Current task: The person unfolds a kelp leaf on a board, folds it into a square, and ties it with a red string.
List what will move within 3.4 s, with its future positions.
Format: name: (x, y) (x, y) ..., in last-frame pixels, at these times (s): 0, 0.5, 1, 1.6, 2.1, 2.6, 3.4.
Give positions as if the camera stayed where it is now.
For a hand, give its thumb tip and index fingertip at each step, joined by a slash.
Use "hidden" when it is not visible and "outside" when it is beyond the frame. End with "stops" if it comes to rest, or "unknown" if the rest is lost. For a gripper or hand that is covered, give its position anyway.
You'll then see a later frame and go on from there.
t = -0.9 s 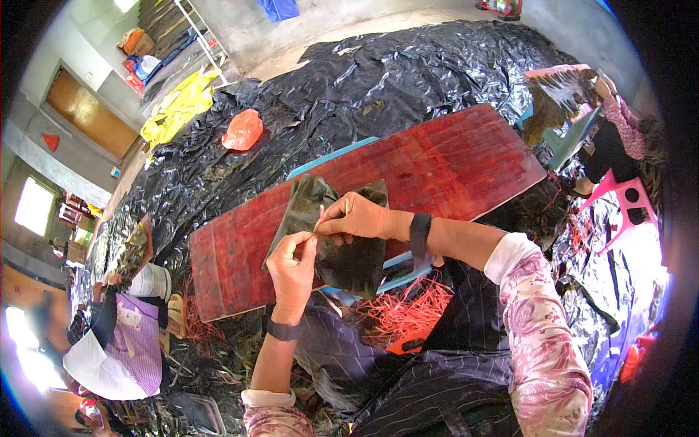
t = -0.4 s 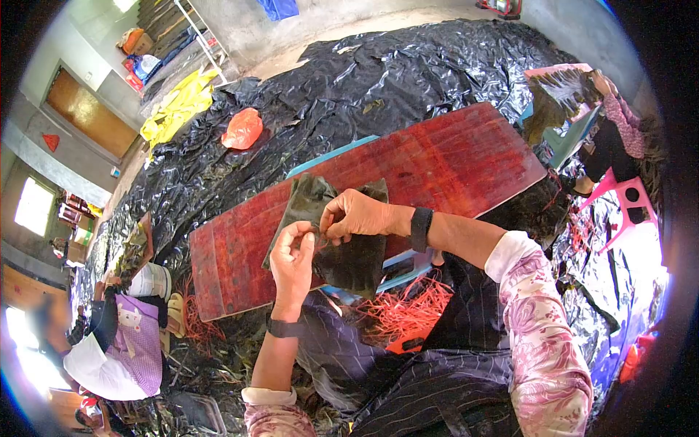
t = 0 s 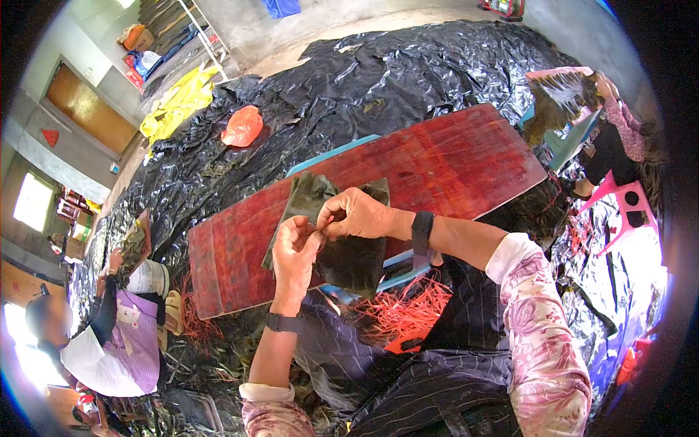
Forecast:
left hand: (318, 234)/(306, 219) (318, 232)/(306, 218) (313, 231)/(319, 230) (309, 228)/(315, 232) (335, 235)/(320, 205) (343, 238)/(316, 210) (286, 215)/(275, 208)
right hand: (326, 231)/(323, 230) (326, 229)/(321, 224) (323, 231)/(320, 225) (341, 238)/(338, 233) (354, 231)/(345, 200) (338, 234)/(334, 191) (460, 264)/(464, 235)

